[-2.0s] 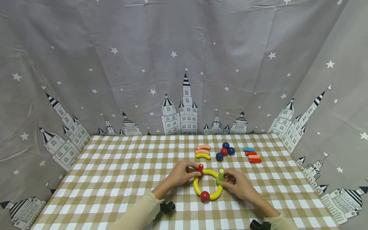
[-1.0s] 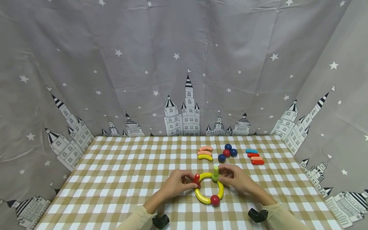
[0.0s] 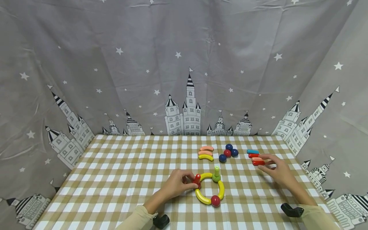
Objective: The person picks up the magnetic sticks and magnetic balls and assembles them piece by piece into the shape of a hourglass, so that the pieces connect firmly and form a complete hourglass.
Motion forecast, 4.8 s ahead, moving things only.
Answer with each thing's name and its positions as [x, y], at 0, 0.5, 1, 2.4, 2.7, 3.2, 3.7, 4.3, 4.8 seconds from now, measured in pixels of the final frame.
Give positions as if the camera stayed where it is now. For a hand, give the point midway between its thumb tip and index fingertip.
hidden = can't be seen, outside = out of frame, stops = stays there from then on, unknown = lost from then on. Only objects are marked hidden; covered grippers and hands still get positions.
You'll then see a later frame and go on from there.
red magnetic stick: [258, 163] [259, 164] [256, 166] [244, 174] [238, 178] [226, 185] [218, 192] stops
right hand: [251, 160] [250, 162] [246, 165] [235, 173] [229, 177] [217, 183] [209, 190] stops

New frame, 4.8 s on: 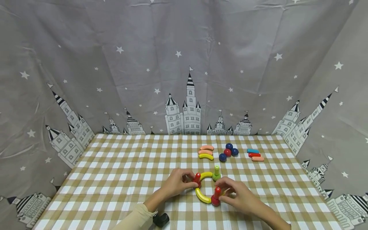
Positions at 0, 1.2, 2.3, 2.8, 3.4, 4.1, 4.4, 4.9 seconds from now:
dark blue magnetic ball: [235, 152] [235, 152] [235, 153] [235, 155] [237, 160] [233, 170] [228, 176] [221, 184]
right hand: [209, 190] [227, 151] [228, 151] [228, 154] [229, 159] [226, 171] [221, 176] [213, 184]

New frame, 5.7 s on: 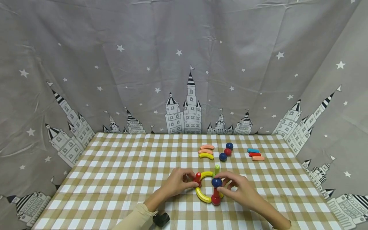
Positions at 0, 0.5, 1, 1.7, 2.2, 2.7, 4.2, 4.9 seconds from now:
red magnetic stick: [216, 191] [215, 191] [215, 190] [214, 190] [213, 190] [214, 190] [209, 189] [209, 189]
dark blue magnetic ball: [217, 182] [214, 181] [214, 180] [212, 179] stops
left hand: [191, 182] [191, 182] [191, 175] [197, 177] [199, 179] [199, 180] [200, 177] [202, 176]
right hand: [209, 182] [207, 180] [208, 179] [206, 179] [204, 177] [204, 176] [213, 173] [213, 175]

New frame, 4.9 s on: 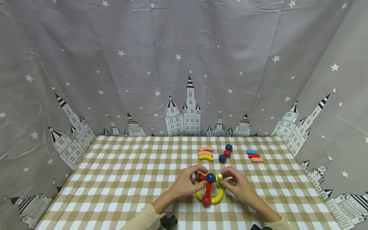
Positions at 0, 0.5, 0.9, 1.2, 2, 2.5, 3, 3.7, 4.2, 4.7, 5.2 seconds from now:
right hand: [212, 176] [213, 176] [209, 177] [207, 177] [207, 178] [220, 172] [238, 165] [248, 157] [247, 159] [244, 160] [243, 156]

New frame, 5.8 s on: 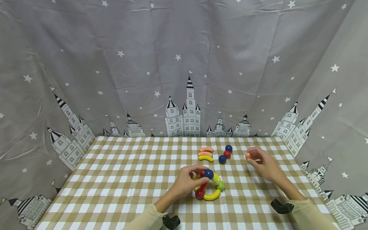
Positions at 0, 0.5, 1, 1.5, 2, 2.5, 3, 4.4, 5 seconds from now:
straight peach magnetic stick: [248, 157] [232, 160] [217, 165] [209, 167] stops
right hand: [239, 155] [224, 159] [210, 163] [202, 165] [199, 165] [207, 161] [230, 156] [243, 157] [243, 158]

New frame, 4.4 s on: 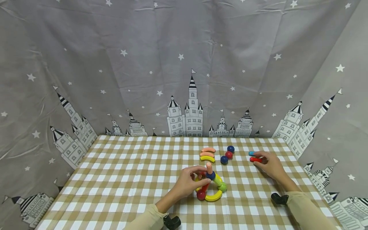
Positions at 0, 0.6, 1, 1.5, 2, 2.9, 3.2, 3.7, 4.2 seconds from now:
magnetic assembly with yellow ring base: [210, 185] [210, 185] [210, 185] [210, 185] [211, 185] [211, 185] [211, 185] [217, 186] [229, 188]
red magnetic stick: [205, 188] [205, 188] [205, 188] [205, 188] [206, 188] [205, 187] [205, 187] [212, 188] [223, 190]
dark blue magnetic ball: [210, 176] [211, 176] [211, 176] [211, 175] [211, 176] [211, 176] [211, 176] [218, 177] [230, 178]
straight peach magnetic stick: [209, 168] [209, 168] [209, 167] [209, 168] [210, 168] [209, 168] [209, 167] [217, 169] [230, 171]
red magnetic stick: [255, 160] [255, 161] [255, 161] [254, 163] [241, 162] [218, 169] [219, 168] [226, 170] [239, 172]
left hand: [203, 174] [203, 174] [203, 174] [204, 174] [203, 174] [203, 174] [203, 174] [210, 175] [223, 177]
right hand: [246, 158] [245, 159] [245, 159] [244, 161] [233, 160] [212, 167] [212, 167] [219, 168] [232, 170]

